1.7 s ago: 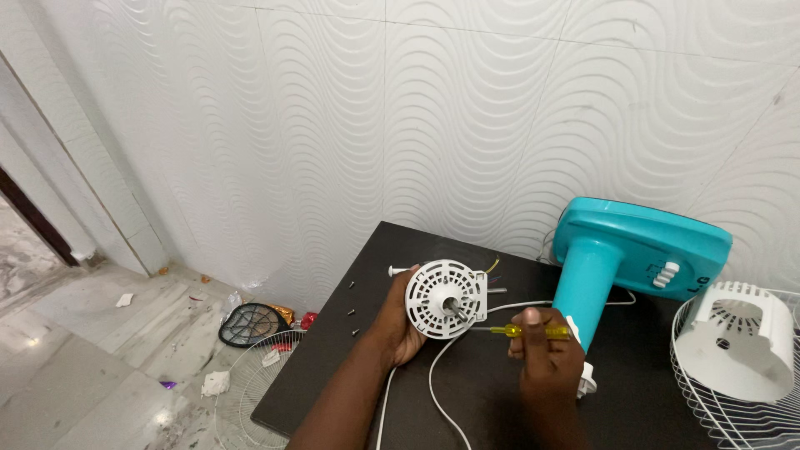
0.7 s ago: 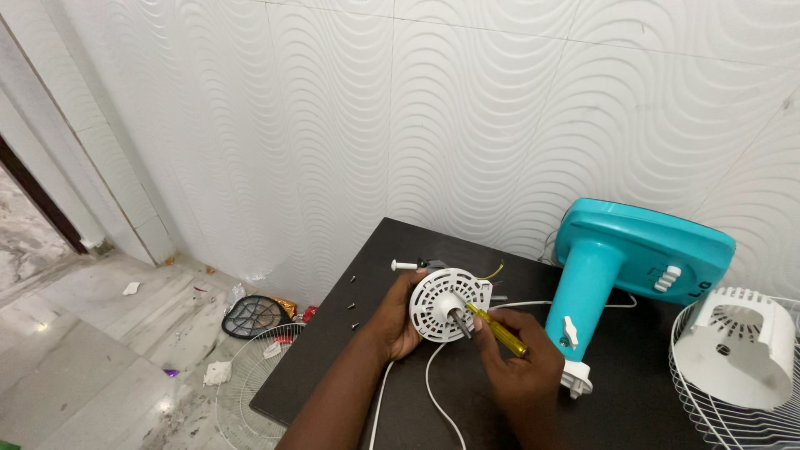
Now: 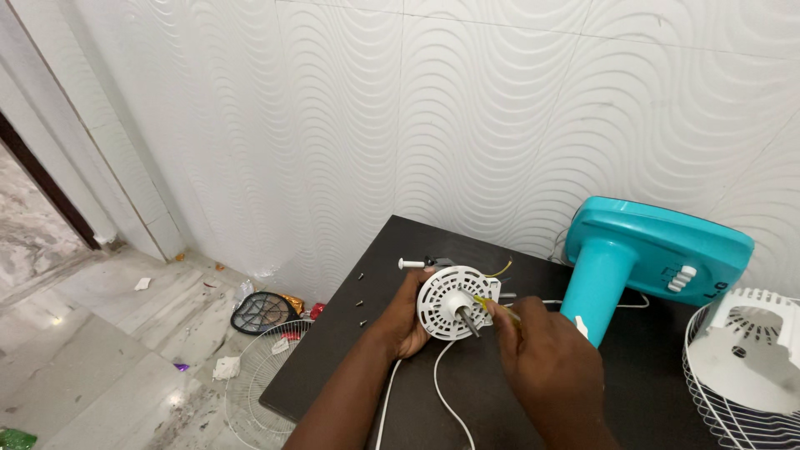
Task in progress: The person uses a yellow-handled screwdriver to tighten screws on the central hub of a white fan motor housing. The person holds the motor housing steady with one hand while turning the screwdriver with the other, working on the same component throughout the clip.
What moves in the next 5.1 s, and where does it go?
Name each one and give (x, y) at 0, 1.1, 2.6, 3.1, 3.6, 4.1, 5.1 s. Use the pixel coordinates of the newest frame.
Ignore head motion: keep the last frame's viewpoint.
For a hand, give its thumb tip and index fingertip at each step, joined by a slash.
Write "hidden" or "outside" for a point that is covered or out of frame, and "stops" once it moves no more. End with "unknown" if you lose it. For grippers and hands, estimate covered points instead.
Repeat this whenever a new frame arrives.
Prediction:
right hand: (494, 313)/(516, 324) (478, 327)/(501, 317) (479, 324)/(505, 322) (478, 317)/(511, 330) (483, 322)/(504, 328) (489, 327)/(512, 322) (479, 328)/(503, 320)

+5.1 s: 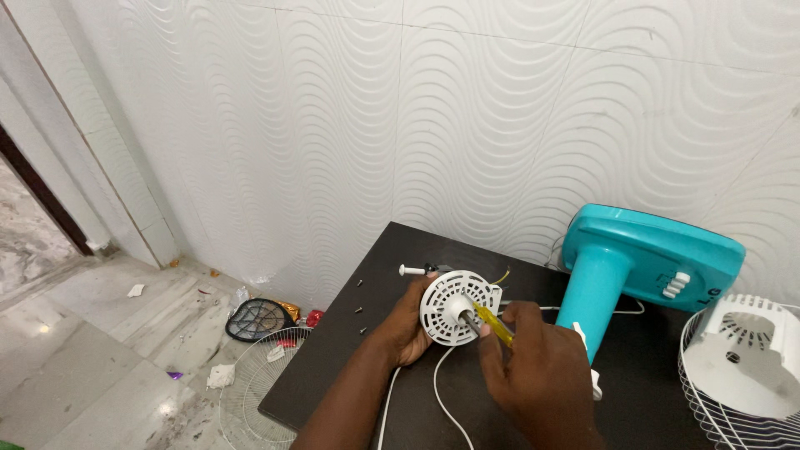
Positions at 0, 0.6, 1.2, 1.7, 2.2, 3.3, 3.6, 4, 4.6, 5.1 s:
white fan motor housing: (459, 307) (462, 309) (462, 309) (461, 309) (460, 309) (459, 307) (459, 311) (464, 317) (475, 317) (478, 315)
yellow-handled screwdriver: (490, 320) (489, 316) (492, 320) (494, 319) (496, 322) (558, 382) (509, 359) (501, 370) stops
left hand: (432, 271)/(463, 287) (436, 272)/(464, 286) (437, 273)/(461, 288) (435, 273)/(462, 286) (434, 271)/(463, 288) (430, 269)/(462, 284) (430, 269)/(464, 286) (434, 272)/(467, 292) (436, 265)/(453, 293) (368, 285)/(365, 285)
right hand: (481, 333)/(504, 325) (487, 323)/(507, 345) (484, 332)/(509, 336) (491, 338)/(507, 322) (487, 324)/(514, 337) (568, 305)/(559, 322) (506, 298)/(485, 322) (507, 307)/(483, 303) (514, 310)/(492, 311) (513, 312)/(496, 311)

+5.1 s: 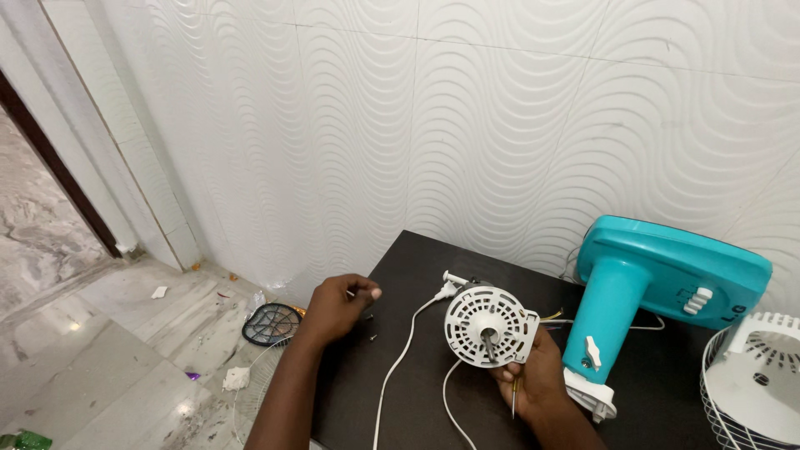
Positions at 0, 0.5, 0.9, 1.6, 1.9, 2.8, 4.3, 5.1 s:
small metal screw: (369, 316) hidden hidden (456, 320) (454, 318) (452, 311) (456, 313) hidden
left hand: (378, 291)/(374, 291) (376, 311)/(365, 312) (399, 295)/(395, 293) (455, 324)/(457, 318) (450, 318)/(450, 316) (448, 306)/(448, 305) (453, 313)/(458, 312) (456, 311)/(445, 294)
right hand: (523, 323)/(506, 321) (520, 321)/(502, 318) (516, 322)/(500, 320) (524, 319)/(502, 320) (524, 318)/(501, 318) (526, 302)/(497, 321) (501, 315)/(498, 318) (501, 315)/(495, 319)

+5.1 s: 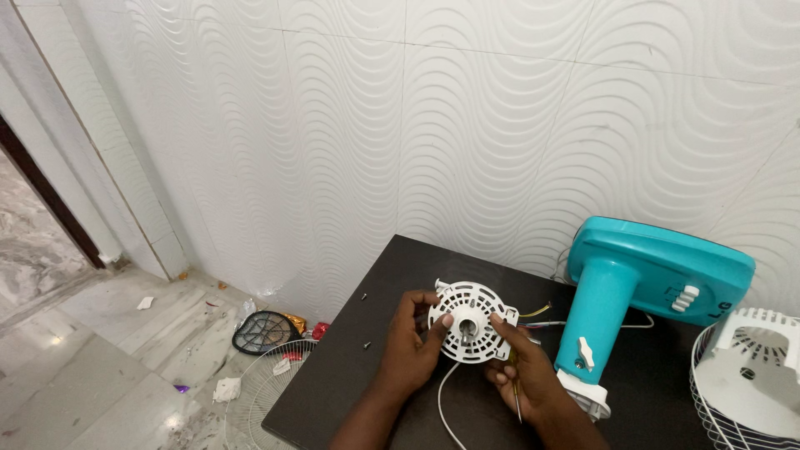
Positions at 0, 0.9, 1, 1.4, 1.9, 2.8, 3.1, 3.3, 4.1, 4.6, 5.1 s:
yellow-handled screwdriver: (515, 381) (520, 385) (518, 385) (520, 388) (518, 390) (513, 371) (533, 348) (547, 353) hidden hidden hidden
left hand: (451, 317)/(440, 300) (466, 328)/(443, 289) (471, 338)/(450, 297) (483, 369)/(449, 284) (483, 358)/(465, 283) (476, 346)/(457, 287) (475, 338)/(455, 287) (474, 333)/(450, 285) (467, 327)/(446, 282) (472, 352)/(457, 277) (479, 361)/(456, 281)
right hand: (496, 319)/(490, 323) (505, 316)/(493, 323) (503, 318)/(492, 325) (509, 315)/(494, 321) (502, 319)/(490, 327) (500, 320)/(490, 324) (504, 316)/(510, 329) (515, 322)/(528, 331) (452, 332)/(453, 316) (454, 340)/(460, 324) (458, 335)/(467, 325)

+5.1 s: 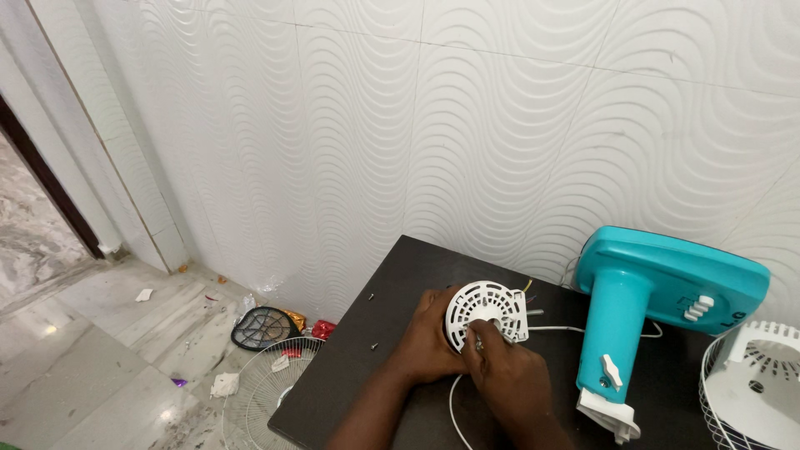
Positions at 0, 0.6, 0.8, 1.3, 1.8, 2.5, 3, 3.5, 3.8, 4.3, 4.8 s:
yellow-handled screwdriver: hidden hidden hidden hidden hidden (495, 356) (511, 356) (496, 343) (493, 342) (491, 346) (490, 334)
left hand: (486, 364)/(465, 283) (479, 363)/(464, 288) (472, 341)/(466, 287) (472, 342)/(463, 284) (472, 337)/(461, 283) (474, 341)/(458, 282) (466, 333)/(453, 278) stops
right hand: (466, 337)/(476, 328) (468, 340)/(474, 321) (470, 344)/(474, 322) (473, 340)/(473, 317) (467, 334)/(475, 324) (475, 349)/(482, 338) (503, 347)/(529, 335) (482, 342)/(497, 324) (479, 341)/(491, 326) (478, 348)/(497, 331) (477, 339)/(496, 327)

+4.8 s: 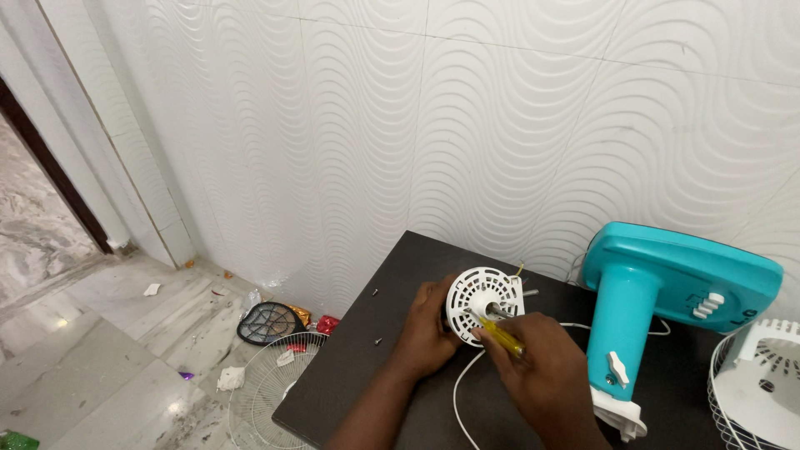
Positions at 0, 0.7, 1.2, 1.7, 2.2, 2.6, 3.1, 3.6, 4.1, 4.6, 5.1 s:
right hand: (483, 337)/(502, 324) (502, 344)/(519, 331) (494, 342)/(517, 344) (494, 345)/(522, 357) (486, 345)/(508, 327) (493, 347)/(506, 338) (489, 337)/(513, 347) (485, 335)/(509, 354) (484, 340)/(503, 343) (490, 336)/(513, 348) (491, 346)/(502, 333)

